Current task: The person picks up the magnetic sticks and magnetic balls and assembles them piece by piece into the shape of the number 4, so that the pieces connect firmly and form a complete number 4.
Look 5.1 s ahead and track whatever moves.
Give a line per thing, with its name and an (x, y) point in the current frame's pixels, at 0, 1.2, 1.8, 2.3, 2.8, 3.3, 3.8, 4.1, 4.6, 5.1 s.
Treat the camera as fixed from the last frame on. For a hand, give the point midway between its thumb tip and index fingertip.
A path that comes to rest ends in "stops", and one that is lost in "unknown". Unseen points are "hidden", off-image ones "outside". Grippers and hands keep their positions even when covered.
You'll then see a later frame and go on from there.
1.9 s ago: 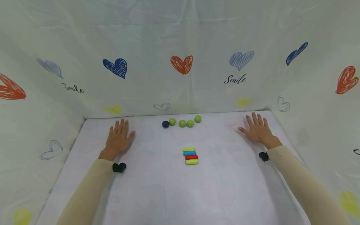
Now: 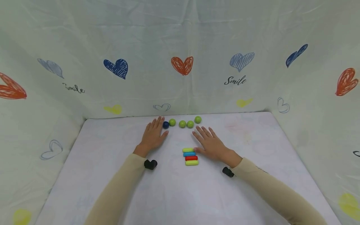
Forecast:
dark blue magnetic ball: (166, 125) (166, 129) (167, 137) (170, 143) (171, 145) (170, 146) (168, 146) (168, 146) (165, 146) (164, 146)
yellow-green magnetic stick: (188, 150) (187, 150) (184, 145) (181, 144) (180, 145) (180, 145) (178, 145) (178, 145) (176, 144) (174, 144)
green magnetic ball: (190, 124) (190, 124) (190, 124) (190, 124) (190, 124) (190, 124) (190, 124) (189, 125) (190, 131) (186, 139)
left hand: (163, 124) (165, 130) (166, 139) (170, 145) (170, 147) (169, 147) (167, 148) (167, 148) (165, 148) (164, 147)
right hand: (192, 142) (186, 151) (184, 146) (180, 145) (179, 146) (181, 139) (188, 128) (188, 128) (189, 132) (184, 140)

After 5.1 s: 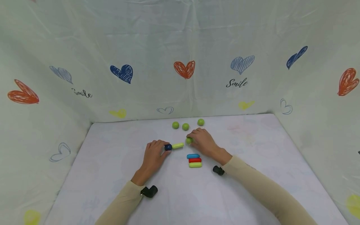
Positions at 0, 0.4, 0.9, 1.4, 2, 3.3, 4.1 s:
dark blue magnetic ball: (168, 148) (169, 147) (165, 146) (162, 145) (163, 143) stops
yellow-green magnetic stick: (178, 146) (178, 145) (175, 146) (170, 148) (166, 150) (163, 150) (163, 150)
light blue magnetic stick: (193, 156) (193, 156) (193, 156) (193, 156) (193, 156) (192, 156) (180, 158)
green magnetic ball: (189, 141) (187, 143) (184, 145) (178, 152) (168, 159) stops
left hand: (167, 149) (168, 149) (164, 148) (160, 146) (161, 144) (164, 163) (165, 162)
right hand: (187, 142) (185, 144) (181, 147) (175, 153) (167, 160) (190, 156) (178, 159)

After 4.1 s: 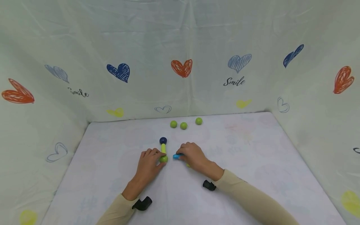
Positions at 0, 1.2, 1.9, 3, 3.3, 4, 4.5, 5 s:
light blue magnetic stick: (178, 157) (166, 158) stops
green magnetic ball: (164, 159) (161, 159) (160, 158) (157, 159) stops
green magnetic ball: (184, 126) (184, 126) (183, 126) (180, 141) (177, 152) (175, 157) stops
left hand: (163, 162) (159, 161) (158, 161) (155, 161) stops
right hand: (176, 158) (178, 145) (183, 130) (178, 143) (174, 154) (172, 159) (186, 156) (190, 160)

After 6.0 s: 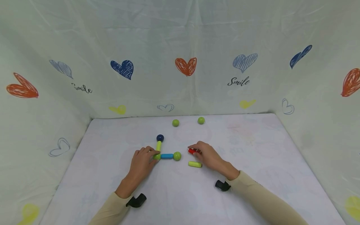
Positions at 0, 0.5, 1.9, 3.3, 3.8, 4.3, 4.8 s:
red magnetic stick: (192, 151) (188, 147) (178, 146) stops
left hand: (156, 159) (155, 159) (156, 158) (176, 157) stops
right hand: (190, 153) (185, 146) (176, 144) (185, 137) (200, 126) (204, 121) (200, 119)

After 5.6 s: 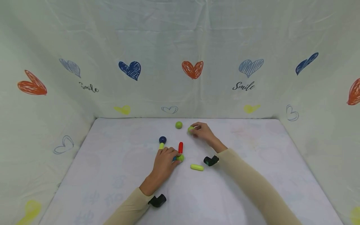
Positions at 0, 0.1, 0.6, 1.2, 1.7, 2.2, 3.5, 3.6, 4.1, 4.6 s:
yellow-green magnetic stick: (197, 167) (197, 167) (197, 167) (197, 167) (197, 167) (197, 167) (196, 166) (195, 166) (186, 169) (182, 169)
green magnetic ball: (191, 130) (189, 131) (185, 135) (182, 137) stops
right hand: (189, 129) (188, 131) (183, 135) (180, 137) (179, 138) (180, 139) (192, 168) (191, 168) (183, 168) (180, 168)

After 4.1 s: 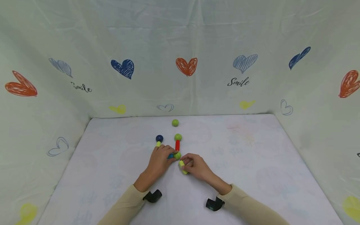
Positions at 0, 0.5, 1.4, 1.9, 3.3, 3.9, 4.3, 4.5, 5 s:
green magnetic ball: (175, 123) (175, 123) (175, 123) (175, 123) (175, 123) (174, 123) (175, 123) (176, 123) (182, 127)
right hand: (180, 166) (177, 166) (176, 165) (175, 165) (180, 123) (174, 119) (172, 122) (174, 121) (180, 126)

